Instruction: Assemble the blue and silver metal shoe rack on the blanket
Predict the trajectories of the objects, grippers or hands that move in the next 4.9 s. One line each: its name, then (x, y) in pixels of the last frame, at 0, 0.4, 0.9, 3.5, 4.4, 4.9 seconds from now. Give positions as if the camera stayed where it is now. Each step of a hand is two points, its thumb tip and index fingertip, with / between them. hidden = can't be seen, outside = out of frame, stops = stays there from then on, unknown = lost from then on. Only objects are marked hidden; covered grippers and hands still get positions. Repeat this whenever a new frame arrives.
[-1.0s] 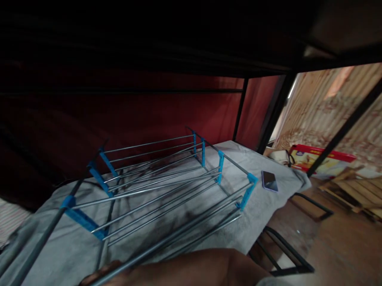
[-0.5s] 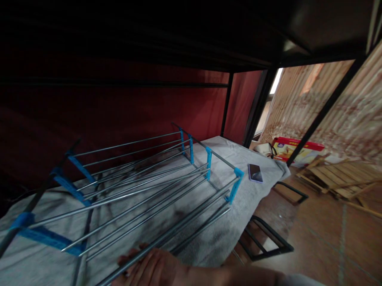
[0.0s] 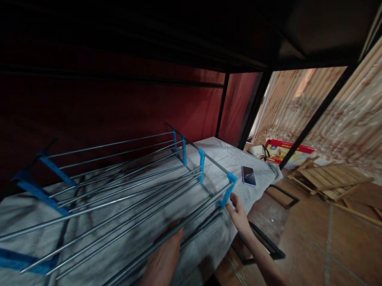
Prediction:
blue and silver metal shoe rack: (134, 199) (136, 198) (136, 199) (152, 211) (129, 205) (129, 206)
silver metal rod: hidden (174, 242) (170, 246) (157, 276) (145, 266) (147, 267)
right hand: (228, 205)/(228, 195) (223, 208)/(221, 207) (220, 206)/(220, 208) (225, 231)/(225, 222) (218, 210)/(218, 207) (219, 210)/(221, 212)

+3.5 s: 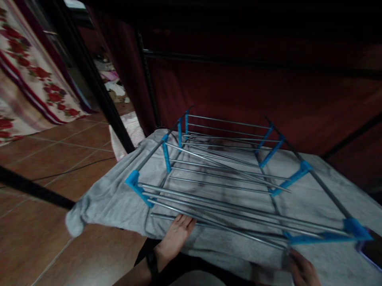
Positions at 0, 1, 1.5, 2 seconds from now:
blue and silver metal shoe rack: (227, 181) (215, 166) stops
silver metal rod: (212, 224) (213, 211) stops
left hand: (186, 227)/(198, 221) (219, 214)/(228, 212) stops
right hand: (288, 261)/(291, 255) (298, 236)/(295, 232) (301, 237)/(300, 242) (298, 243)/(295, 242)

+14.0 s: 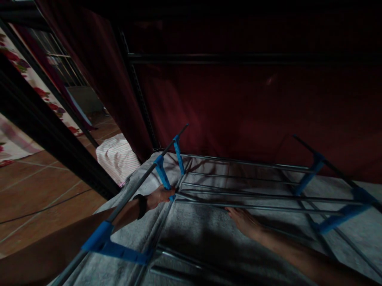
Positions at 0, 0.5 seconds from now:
right hand: (230, 215)/(222, 210) (237, 224)/(224, 216)

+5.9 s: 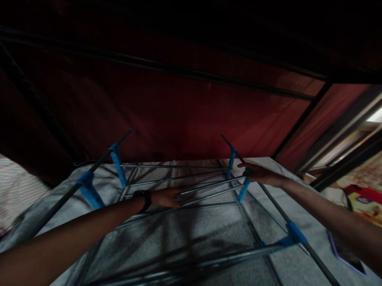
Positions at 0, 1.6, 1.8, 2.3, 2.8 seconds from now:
blue and silver metal shoe rack: (185, 214) (177, 219) (176, 219) (176, 219) (174, 216)
silver metal rod: hidden (163, 184) (174, 180) (182, 185) (185, 179)
right hand: (246, 180)/(237, 168) (225, 171)/(217, 164) (199, 175)/(192, 171) (180, 189)/(177, 191) (180, 183)/(180, 185)

